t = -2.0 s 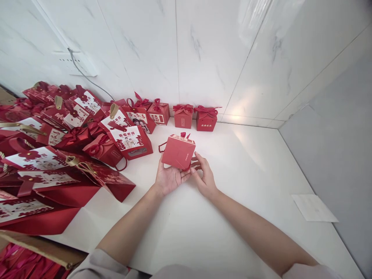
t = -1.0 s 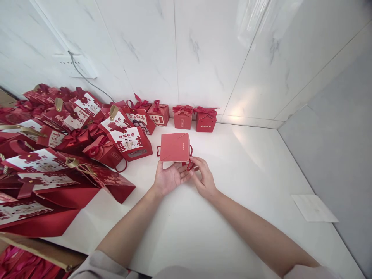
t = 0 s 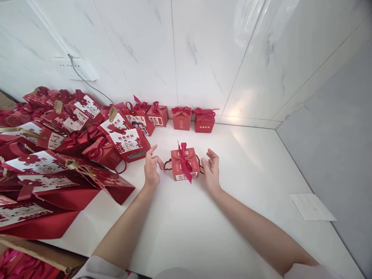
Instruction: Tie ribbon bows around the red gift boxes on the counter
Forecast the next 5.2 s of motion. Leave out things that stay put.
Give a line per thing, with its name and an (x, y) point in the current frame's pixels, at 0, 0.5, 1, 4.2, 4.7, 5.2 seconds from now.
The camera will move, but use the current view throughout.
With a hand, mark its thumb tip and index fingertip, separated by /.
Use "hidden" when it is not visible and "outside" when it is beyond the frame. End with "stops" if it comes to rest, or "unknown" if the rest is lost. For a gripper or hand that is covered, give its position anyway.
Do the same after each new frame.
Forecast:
red gift box with cord handles and ribbon bow: (185, 164) (185, 164) (176, 167) hidden hidden hidden
left hand: (156, 159)/(157, 147) (180, 181)/(174, 149) (179, 173)/(173, 151) unknown
right hand: (204, 160)/(208, 151) (207, 161)/(201, 153) (202, 163)/(192, 156) (191, 168)/(189, 164) (195, 139)/(207, 130) (199, 125)/(220, 118)

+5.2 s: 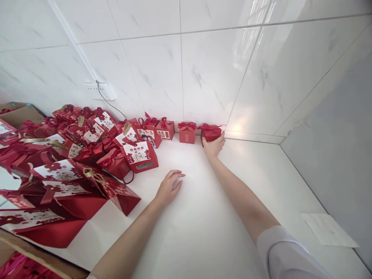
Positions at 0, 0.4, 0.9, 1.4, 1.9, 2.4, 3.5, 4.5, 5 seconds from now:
red gift box with gold lettering and ribbon bow: (211, 134) (210, 172) (205, 178) (202, 196) (203, 196) (203, 197) stops
left hand: (181, 182)/(185, 177) (180, 176)/(180, 168) (181, 178)/(183, 175) (187, 189)/(182, 196) (185, 193)/(184, 186) (190, 193)/(189, 194) (188, 186)/(190, 184) (187, 190)/(190, 200) (190, 192)/(190, 193)
right hand: (205, 138)/(225, 132) (225, 172)/(219, 148) (222, 172)/(215, 158) (215, 191)/(213, 182) (219, 192)/(219, 191) (216, 194)/(218, 201) (212, 195)/(217, 200) (212, 202)/(215, 206) (216, 215)/(223, 214)

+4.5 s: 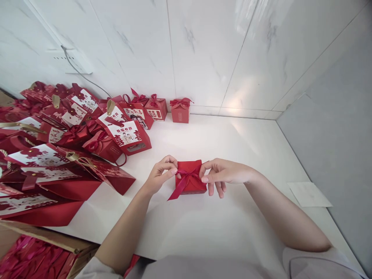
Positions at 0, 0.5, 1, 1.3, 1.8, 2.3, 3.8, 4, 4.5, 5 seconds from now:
left hand: (177, 169)/(180, 178) (180, 170)/(180, 172) (179, 172)/(171, 184) (177, 174)/(173, 179) (176, 177)/(175, 183) (172, 177)/(173, 177) (177, 169)/(170, 175) (177, 170)/(170, 175) (177, 172)/(169, 178) (173, 170)/(172, 173)
right hand: (202, 179)/(204, 182) (205, 190)/(212, 188) (202, 177)/(212, 180) (204, 174)/(205, 173) (205, 166)/(203, 169) (200, 168)/(198, 169) (200, 174)/(201, 172) (200, 173)/(203, 171) (202, 174)/(204, 171) (201, 165)/(198, 167)

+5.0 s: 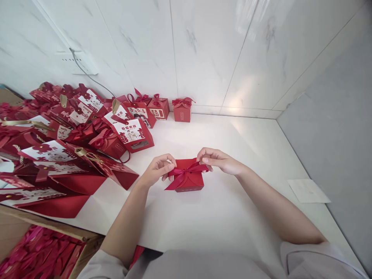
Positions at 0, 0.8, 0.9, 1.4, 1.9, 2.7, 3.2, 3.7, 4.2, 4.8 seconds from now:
left hand: (175, 165)/(174, 168) (175, 168)/(171, 167) (175, 169)/(170, 167) (166, 159)/(166, 164) (177, 173)/(173, 180) (165, 186)/(156, 188) (172, 162)/(174, 163) (182, 179)/(179, 175) (181, 172)/(175, 179) (181, 170)/(169, 176)
right hand: (202, 160)/(199, 162) (206, 170)/(206, 170) (206, 172)/(205, 169) (204, 159)/(201, 152) (200, 161)/(205, 167) (207, 156)/(207, 161) (203, 158)/(200, 160) (197, 179)/(199, 179) (198, 171)/(201, 179) (199, 172)/(206, 178)

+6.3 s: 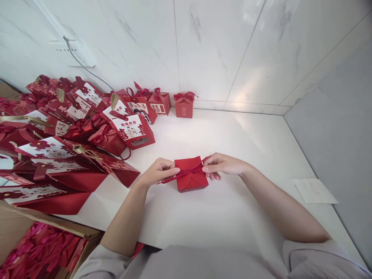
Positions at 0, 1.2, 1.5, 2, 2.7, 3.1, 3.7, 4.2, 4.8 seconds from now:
red gift box with gold lettering and ribbon bow: (191, 174) (191, 173) (191, 172) (192, 172) (192, 171) (189, 172) (193, 177) (187, 167) (186, 168)
left hand: (180, 170)/(167, 178) (187, 168)/(187, 161) (188, 169)/(189, 170) (192, 170)/(190, 169) (181, 170)/(180, 168) (181, 163)/(176, 168) (188, 179)/(194, 165) (183, 162)/(181, 147) (180, 160)/(181, 156)
right hand: (204, 169)/(207, 175) (207, 175)/(205, 177) (202, 187)/(199, 191) (206, 190)/(203, 193) (205, 184)/(206, 186) (195, 190)/(195, 192) (208, 170)/(206, 170) (200, 178)/(199, 181) (202, 185)/(203, 189)

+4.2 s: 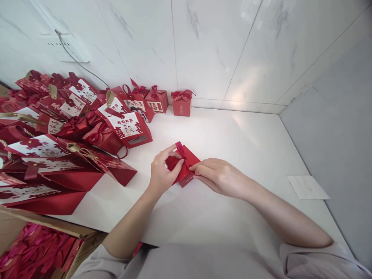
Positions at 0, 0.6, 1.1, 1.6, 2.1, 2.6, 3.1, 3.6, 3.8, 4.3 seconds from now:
left hand: (181, 161)/(179, 145) (178, 159)/(178, 154) (181, 161)/(188, 161) (183, 164)/(186, 163) (176, 178)/(175, 164) (177, 174)/(174, 173) (176, 175)/(170, 177) (177, 163)/(175, 172) (176, 159)/(178, 171) (184, 163)/(182, 159)
right hand: (198, 176)/(196, 179) (200, 183)/(201, 187) (200, 186)/(201, 182) (202, 183)/(199, 188) (213, 159)/(212, 163) (201, 157)/(198, 149) (199, 157)/(197, 156) (198, 158)/(196, 158) stops

